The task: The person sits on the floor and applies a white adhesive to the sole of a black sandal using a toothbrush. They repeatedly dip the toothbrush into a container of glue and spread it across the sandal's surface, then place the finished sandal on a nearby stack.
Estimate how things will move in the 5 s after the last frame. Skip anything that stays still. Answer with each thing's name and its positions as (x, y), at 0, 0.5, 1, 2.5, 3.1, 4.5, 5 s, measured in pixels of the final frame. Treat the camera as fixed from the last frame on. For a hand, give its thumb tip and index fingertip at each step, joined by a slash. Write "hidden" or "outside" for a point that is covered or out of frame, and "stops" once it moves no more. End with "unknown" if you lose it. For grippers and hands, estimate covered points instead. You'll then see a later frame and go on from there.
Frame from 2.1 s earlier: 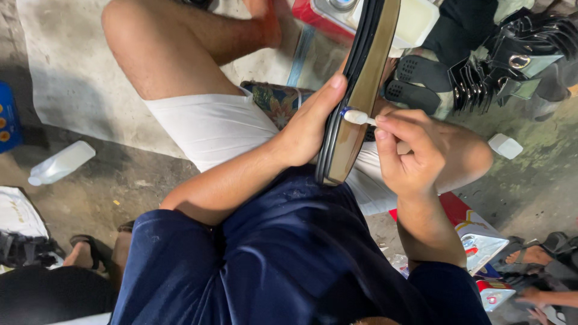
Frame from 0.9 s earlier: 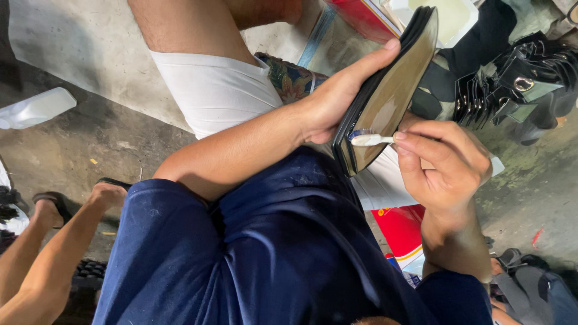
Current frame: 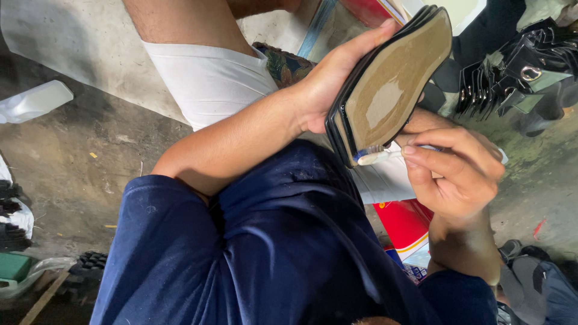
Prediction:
white and blue toothbrush: (387, 154) (393, 140) (380, 138) (476, 196) (400, 150) hidden hidden
tan sandal sole with black edge: (396, 86) (397, 75) (389, 48) (390, 79) (374, 125) hidden hidden
left hand: (385, 23)/(423, 61) (374, 13)/(426, 53) (365, 9)/(428, 39) (361, 23)/(410, 74) (371, 72)/(373, 119) outside outside
right hand: (407, 147)/(412, 147) (416, 147)/(422, 144) (415, 127)/(418, 125) (421, 170)/(462, 152) (419, 135)/(441, 116) unknown

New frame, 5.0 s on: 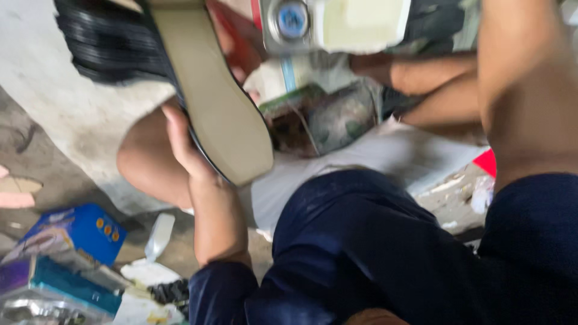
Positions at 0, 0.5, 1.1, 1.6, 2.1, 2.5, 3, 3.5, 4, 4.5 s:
white and blue toothbrush: hidden (358, 92) (320, 57) (330, 58) (332, 65) (369, 69) (412, 136) (405, 150) (389, 186) (383, 207)
tan sandal sole with black edge and heel line: (212, 95) (236, 118) (260, 125) (262, 116) (266, 121) (281, 130) (374, 187) (379, 201) (369, 192) (366, 173)
left hand: (166, 114)/(222, 75) (197, 127)/(240, 102) (227, 121)/(268, 113) (230, 112)/(275, 106) (234, 116)/(278, 108) (248, 125)/(293, 115) (348, 201)/(366, 140) (361, 215)/(368, 157) (348, 202)/(355, 149) (341, 169)/(345, 123)
right hand: (454, 15)/(463, 7) (369, 99)/(370, 92) (330, 68)/(326, 60) (332, 56)/(331, 53) (337, 61)/(331, 66) (387, 71)/(376, 74) (426, 152)/(425, 138) (419, 155)/(419, 151) (404, 188)/(404, 183) (400, 203)/(398, 202)

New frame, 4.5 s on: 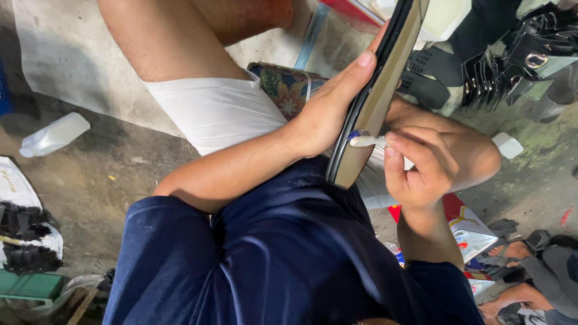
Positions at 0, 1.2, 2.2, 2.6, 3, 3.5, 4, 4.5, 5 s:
white and blue toothbrush: (374, 140) (544, 154) (459, 109) (450, 94) (426, 110) (439, 101) (428, 110) (438, 94) (532, 52)
tan sandal sole with black edge and heel line: (379, 90) (383, 116) (403, 91) (409, 96) (428, 80) (432, 78) (430, 78) (425, 87) (376, 100)
left hand: (367, 58)/(385, 30) (367, 66)/(396, 104) (380, 116)/(395, 70) (388, 127)/(402, 74) (389, 127)/(410, 63) (388, 132)/(410, 57) (393, 137)/(408, 51) (392, 142)/(407, 55) (356, 71)/(379, 58)
right hand: (392, 142)/(394, 136) (471, 144)/(501, 123) (468, 123)/(489, 121) (453, 109)/(473, 103) (438, 117)/(453, 114) (454, 108)/(471, 104) (446, 111)/(459, 109) (456, 99)/(471, 94) (517, 70)/(538, 58)

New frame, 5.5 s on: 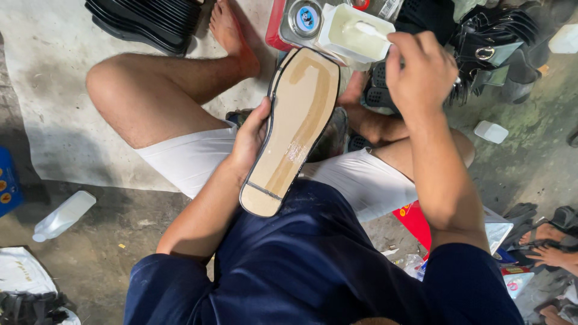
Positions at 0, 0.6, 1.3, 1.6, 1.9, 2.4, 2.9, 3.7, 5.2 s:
white and blue toothbrush: (377, 33) (410, 90) (360, 112) (355, 133) (369, 110) (342, 142) (325, 161) (314, 160) (316, 189)
tan sandal sole with black edge and heel line: (292, 129) (323, 126) (336, 139) (337, 141) (340, 144) (331, 116) (314, 99) (332, 103) (326, 94)
left hand: (263, 96)/(305, 99) (298, 115)/(339, 115) (316, 131)/(342, 103) (313, 125)/(345, 110) (316, 125)/(346, 142) (295, 94)/(333, 88) (268, 57)/(325, 77) (296, 61)/(347, 92) (283, 57)/(339, 61)
right hand: (397, 51)/(392, 45) (415, 104)/(418, 94) (375, 117)/(379, 110) (373, 130)/(377, 124) (385, 117)/(389, 110) (354, 142)/(358, 136) (341, 158)/(342, 152) (334, 156)/(334, 150) (343, 177)/(338, 172)

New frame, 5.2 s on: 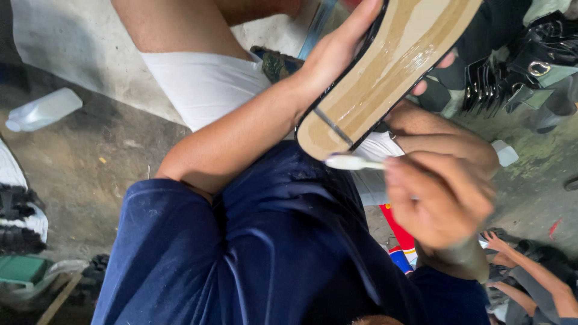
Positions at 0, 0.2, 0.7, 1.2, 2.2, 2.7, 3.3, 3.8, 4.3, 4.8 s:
white and blue toothbrush: (363, 163) (438, 73) (507, 34) outside (551, 15) (555, 13) outside (475, 33) (522, 100) (503, 99)
tan sandal sole with black edge and heel line: (397, 59) (401, 78) (386, 86) outside outside outside outside hidden hidden hidden
tan sandal sole with black toe strap: hidden hidden hidden hidden outside outside outside (328, 33) (386, 106) (414, 155)
left hand: outside/(436, 21) (373, 24)/(430, 58) (377, 40)/(419, 81) outside outside outside outside outside/(358, 15) (369, 96)/(387, 55) (402, 164)/(425, 112)
right hand: (398, 159)/(398, 153) (462, 100)/(463, 85) (493, 80)/(501, 69) (571, 88)/(577, 85) (548, 32)/(554, 28) (554, 29)/(560, 25) (575, 15)/outside (487, 62)/(485, 49) (522, 126)/(527, 117) (495, 126)/(510, 116)

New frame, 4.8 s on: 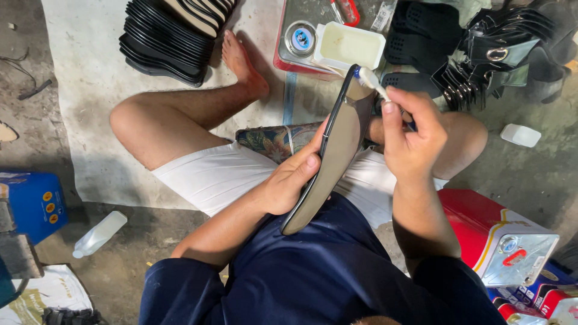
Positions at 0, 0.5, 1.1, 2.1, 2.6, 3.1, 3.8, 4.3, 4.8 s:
white and blue toothbrush: (377, 87) (351, 125) (347, 116) (334, 132) (360, 53) (377, 94) (328, 130) (338, 145) (379, 50)
tan sandal sole with black toe strap: (332, 149) (329, 142) (323, 142) (321, 130) (295, 117) (294, 100) (314, 106) (295, 105) (286, 97)
left hand: (318, 157)/(331, 117) (311, 148)/(322, 107) (305, 143)/(320, 107) (293, 128)/(312, 99) (275, 110)/(307, 105) (270, 99)/(293, 88) (290, 104)/(301, 74) (272, 98)/(282, 73) (261, 94)/(301, 91)
right hand: (385, 105)/(389, 95) (367, 125)/(371, 118) (367, 121)/(367, 113) (351, 132)/(351, 126) (380, 63)/(375, 58) (390, 100)/(388, 92) (342, 131)/(341, 126) (352, 134)/(355, 130) (399, 67)/(394, 61)

